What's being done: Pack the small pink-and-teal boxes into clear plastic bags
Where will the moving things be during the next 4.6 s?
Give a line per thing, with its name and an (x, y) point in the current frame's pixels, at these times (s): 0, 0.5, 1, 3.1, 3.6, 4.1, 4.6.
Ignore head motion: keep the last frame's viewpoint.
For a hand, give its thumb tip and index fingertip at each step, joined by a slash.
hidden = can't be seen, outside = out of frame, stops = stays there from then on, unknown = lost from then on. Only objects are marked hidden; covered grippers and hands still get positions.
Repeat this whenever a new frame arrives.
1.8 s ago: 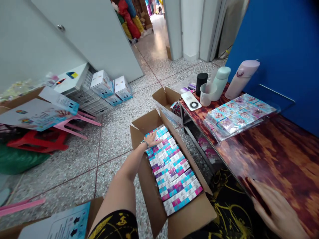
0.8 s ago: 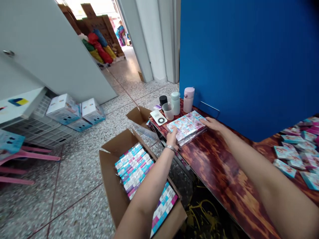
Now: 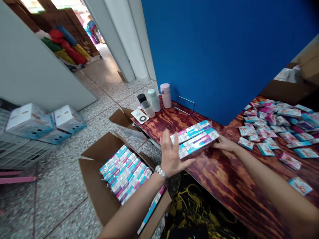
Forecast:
clear bag packed with small boxes: (194, 139) (179, 144) (102, 154) (109, 150) (108, 150) (111, 152) (111, 153)
open cardboard carton of packed boxes: (125, 181) (125, 181) (125, 181) (125, 181) (125, 181) (125, 181) (137, 187)
left hand: (194, 159)/(178, 133) (185, 160)/(175, 127) (108, 161)/(96, 147) (116, 150)/(113, 141) (120, 148)/(118, 141) (122, 148)/(119, 141) (117, 160)/(116, 157)
right hand: (209, 145)/(204, 135) (206, 147)/(205, 130) (188, 153)/(190, 139) unknown

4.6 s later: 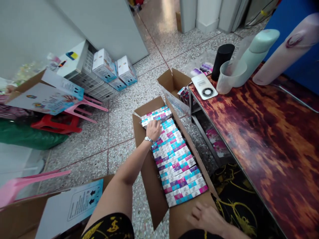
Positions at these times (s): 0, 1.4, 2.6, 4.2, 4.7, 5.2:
left hand: (161, 128)/(160, 123) (165, 133)/(164, 128) (156, 120)/(149, 115) (166, 145)/(162, 141) (153, 148)/(142, 140) (148, 150)/(146, 150)
right hand: (193, 219)/(191, 218) (150, 131)/(148, 128) (159, 125)/(159, 116) (176, 151)/(177, 137) (195, 163)/(194, 145) (208, 177)/(205, 166)

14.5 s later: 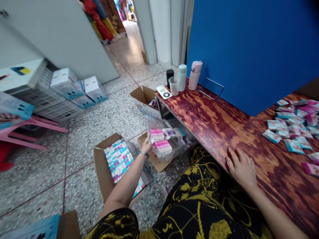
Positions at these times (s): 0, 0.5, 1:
clear plastic tray of pink and purple items: (167, 139) (156, 142) (157, 145)
left hand: (155, 144)/(151, 135) (141, 151)/(140, 151) (147, 168)/(141, 166)

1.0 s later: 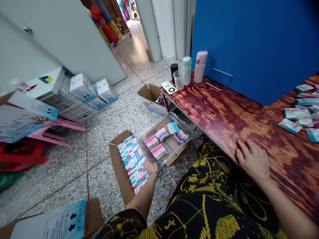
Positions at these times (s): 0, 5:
left hand: (156, 161)/(151, 159) outside
right hand: (237, 150)/(240, 142) outside

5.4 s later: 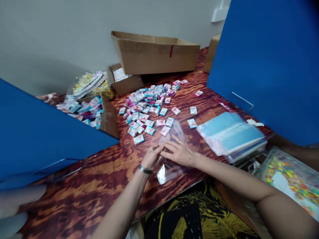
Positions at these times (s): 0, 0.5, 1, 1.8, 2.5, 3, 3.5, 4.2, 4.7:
empty clear plastic bag: (172, 154) (153, 165) (132, 172) (138, 182) (133, 173) hidden hidden (133, 180) (134, 180)
small pink box: (165, 131) (165, 131) (165, 131) (165, 125) (193, 103) (173, 98) (171, 102) (174, 140) (174, 140)
small teal box: (193, 110) (193, 110) (193, 110) (193, 110) (191, 111) (173, 125) stops
left hand: (165, 145)/(167, 146) (133, 167)/(134, 174) (131, 181)/(124, 170) (145, 183)/(139, 169) (138, 183)/(133, 168) unknown
right hand: (167, 156)/(160, 154) (177, 142)/(173, 136) (147, 176)/(142, 164) (170, 129)/(163, 128) (187, 106)/(191, 104) (172, 101)/(172, 98) (170, 107)/(170, 102) (177, 144)/(170, 135) (177, 145)/(171, 139)

